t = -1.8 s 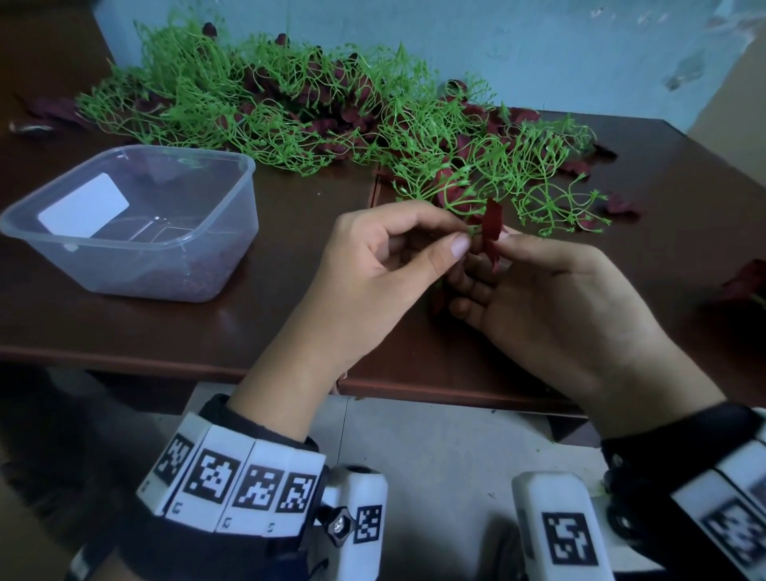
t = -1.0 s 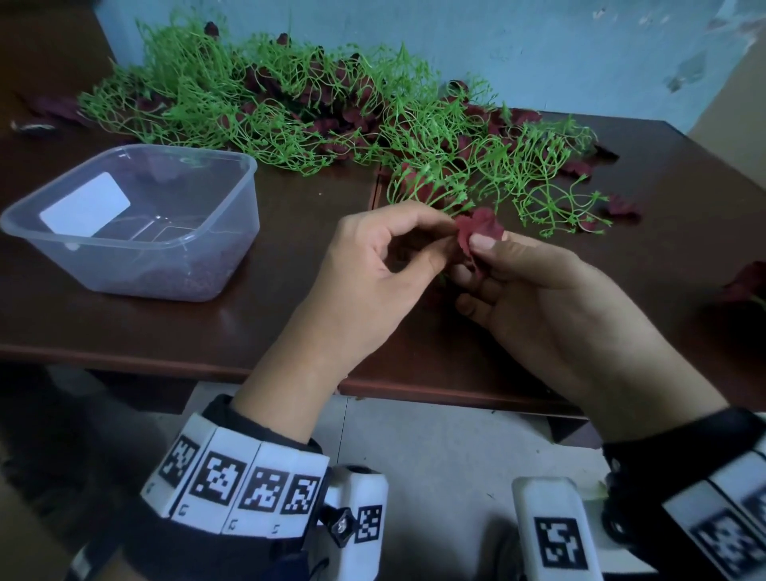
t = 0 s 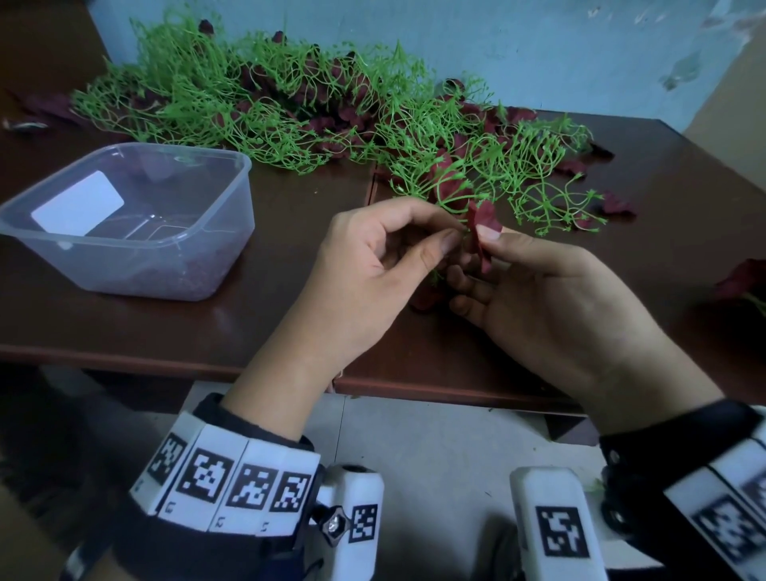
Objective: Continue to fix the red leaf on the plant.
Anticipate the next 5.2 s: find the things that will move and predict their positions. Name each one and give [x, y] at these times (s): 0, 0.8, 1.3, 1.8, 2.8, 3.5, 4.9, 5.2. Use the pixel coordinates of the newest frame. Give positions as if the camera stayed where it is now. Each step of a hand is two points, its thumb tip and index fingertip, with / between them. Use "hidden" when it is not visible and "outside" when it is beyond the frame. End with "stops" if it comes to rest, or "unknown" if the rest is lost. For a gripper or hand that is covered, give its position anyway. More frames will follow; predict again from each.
dark red fabric leaf: [482, 228] [456, 249] [483, 227] [487, 226] [480, 233] stops
green plastic sprig with red leaves: [445, 213] [427, 226] [442, 229] [444, 227] [442, 226] [438, 222] [442, 230] [441, 231]
right hand: [486, 236]/[468, 235] [462, 252]/[442, 252] [486, 230]/[465, 237] [490, 229]/[467, 238] [485, 237]/[458, 235] [480, 239]/[475, 245] [473, 239]/[451, 245] [471, 239]/[449, 241]

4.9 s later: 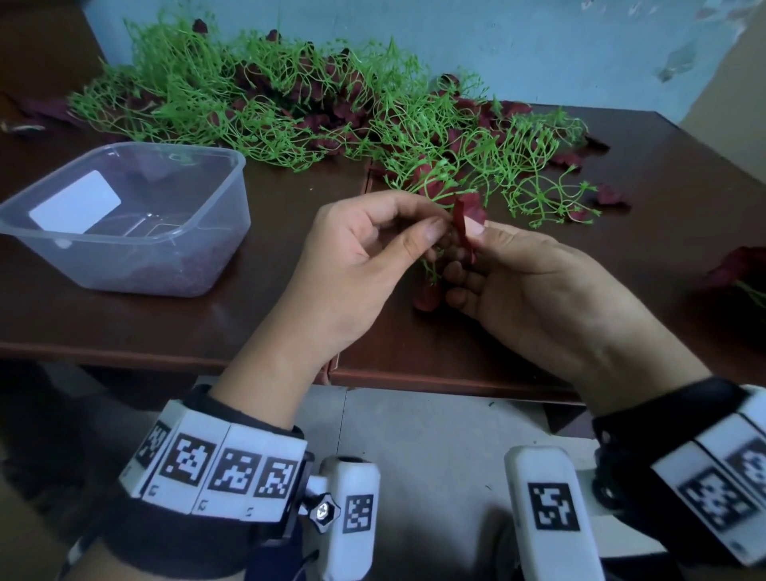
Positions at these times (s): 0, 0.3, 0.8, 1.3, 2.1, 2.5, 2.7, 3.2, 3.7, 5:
right hand: [463, 230]/[442, 236] [461, 230]/[439, 232] [466, 225]/[438, 232] [467, 227]/[440, 233] [473, 235]/[462, 248] [470, 237]/[441, 237] [467, 236]/[444, 242] [473, 240]/[464, 250] [478, 234]/[466, 245] [469, 230]/[444, 238]

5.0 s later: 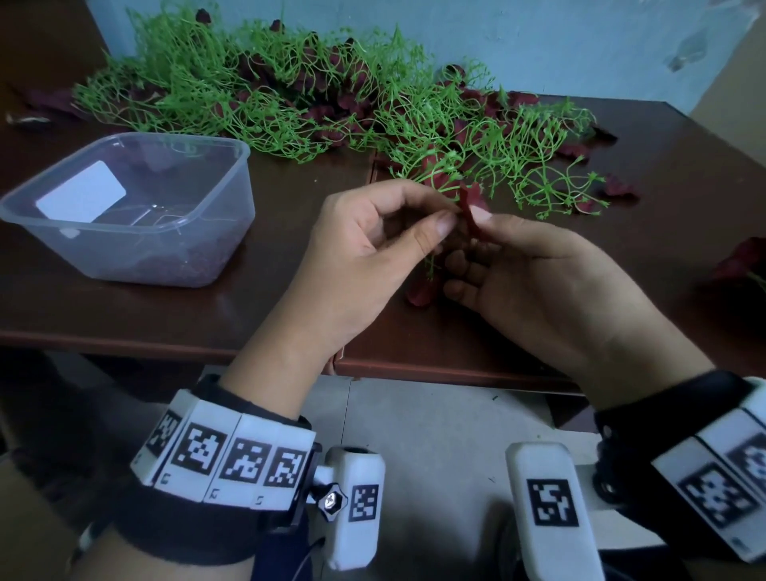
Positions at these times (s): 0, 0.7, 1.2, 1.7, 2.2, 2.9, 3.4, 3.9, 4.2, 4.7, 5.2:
dark red fabric leaf: [472, 208] [475, 218] [474, 221] [468, 229] [468, 225] [464, 225] [461, 225] [480, 212] [488, 209] [519, 202] [519, 201]
green plastic sprig with red leaves: [433, 216] [445, 231] [444, 235] [446, 235] [446, 239] [444, 241] [441, 238] [436, 241] [446, 242] [445, 238] [441, 246]
left hand: [442, 226]/[453, 218] [444, 235]/[457, 199] [452, 239]/[442, 207] [448, 239]/[444, 209] [443, 230]/[439, 197] [460, 247]/[450, 210] [449, 245]/[437, 213] [449, 239]/[439, 224] [450, 239]/[451, 224] [438, 238]/[423, 213] [454, 232]/[463, 209]
right hand: [476, 218]/[451, 227] [470, 220]/[457, 238] [464, 232]/[453, 247] [479, 235]/[457, 242] [483, 230]/[463, 237] [468, 234]/[453, 249] [465, 237]/[450, 245] [483, 222]/[473, 229] [487, 218]/[478, 232] [515, 207]/[510, 214] [514, 207]/[492, 205]

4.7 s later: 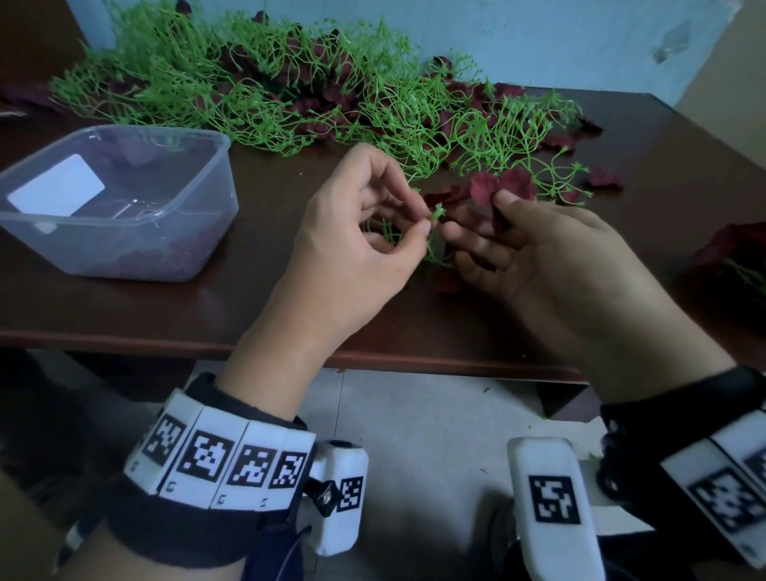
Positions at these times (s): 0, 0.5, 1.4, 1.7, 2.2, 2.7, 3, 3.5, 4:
dark red fabric leaf: [500, 192] [500, 191] [485, 191] [462, 202] [452, 214] [450, 215] [443, 219] [460, 204] [475, 193]
green plastic sprig with red leaves: [426, 228] [424, 236] [407, 231] [411, 227] [417, 218] [429, 209] [425, 205] [425, 207] [421, 210]
left hand: [421, 228]/[403, 203] [435, 222]/[444, 199] [430, 215]/[435, 197] [418, 212]/[427, 199] [423, 226]/[431, 218] [420, 225]/[431, 219] [418, 218]/[430, 222] [406, 217]/[398, 196] [426, 239]/[428, 219]
right hand: [496, 197]/[491, 203] [495, 196]/[474, 195] [481, 198]/[471, 205] [462, 211]/[459, 212] [448, 224]/[463, 227] [445, 228]/[461, 224] [439, 236]/[449, 237] [454, 216]/[467, 219] [475, 200]/[471, 201]

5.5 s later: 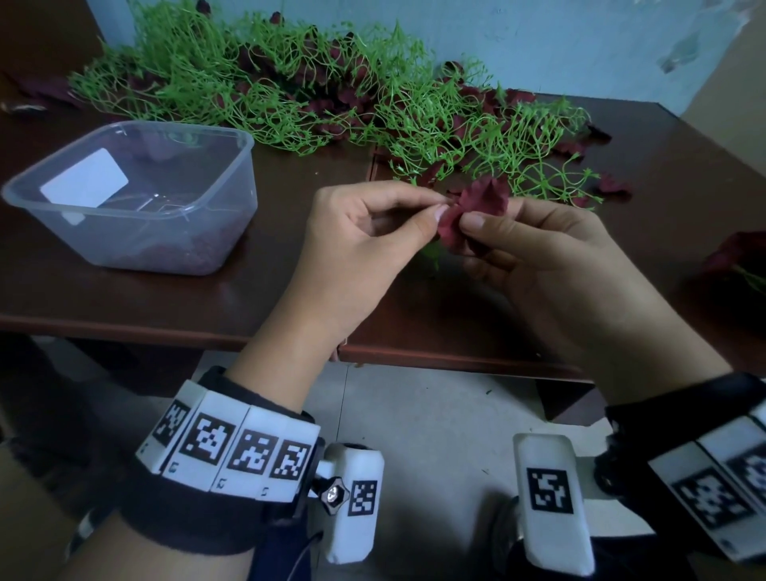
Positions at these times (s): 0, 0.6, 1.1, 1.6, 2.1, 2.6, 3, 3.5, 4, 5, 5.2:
dark red fabric leaf: [473, 211] [476, 208] [478, 211] [478, 212] [478, 214] [480, 216] [478, 216] [484, 224] [480, 235] [464, 236] [476, 229]
green plastic sprig with red leaves: [429, 219] [436, 218] [434, 224] [436, 223] [437, 225] [436, 224] [436, 227] [443, 233] [441, 239] [444, 234] [451, 230]
left hand: [435, 215]/[446, 196] [446, 229]/[454, 207] [453, 224]/[459, 204] [451, 226]/[458, 211] [456, 228]/[460, 212] [457, 230]/[464, 207] [455, 230]/[464, 211] [461, 247]/[455, 209] [457, 249]/[453, 224] [445, 249]/[384, 240] [451, 245]/[388, 232]
right hand: [477, 221]/[460, 218] [481, 222]/[478, 222] [482, 225]/[471, 228] [482, 225]/[464, 232] [476, 227]/[467, 237] [477, 227]/[459, 235] [473, 229]/[457, 238] [488, 239]/[473, 243] [494, 253]/[455, 253] [469, 252]/[460, 262] [481, 245]/[465, 253]

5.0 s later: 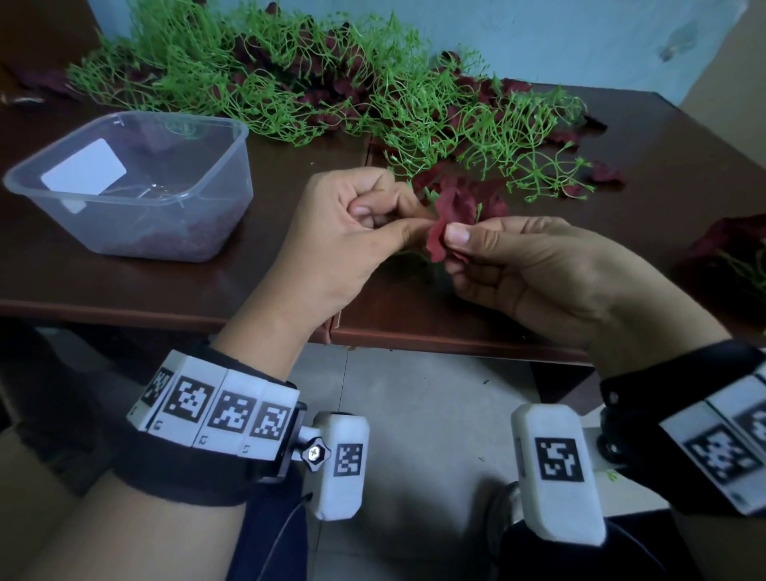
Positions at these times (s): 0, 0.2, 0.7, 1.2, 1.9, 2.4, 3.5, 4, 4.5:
green plastic sprig with red leaves: [431, 219] [438, 215] [424, 174] [427, 176] [469, 163] [489, 164] [468, 166] [464, 162] [452, 163]
left hand: [433, 234]/[373, 225] [439, 230]/[376, 217] [412, 194]/[383, 163] [374, 175]/[368, 140] [408, 184]/[406, 164] [473, 225]/[441, 207] [422, 201]/[406, 175] [415, 212]/[413, 199] [432, 208]/[430, 205]
right hand: [455, 236]/[446, 246] [465, 229]/[451, 237] [423, 228]/[446, 213] [429, 209]/[451, 202] [483, 194]/[449, 163] [462, 214]/[457, 196] [469, 192]/[457, 201] [436, 207]/[437, 227] [432, 217]/[426, 205]

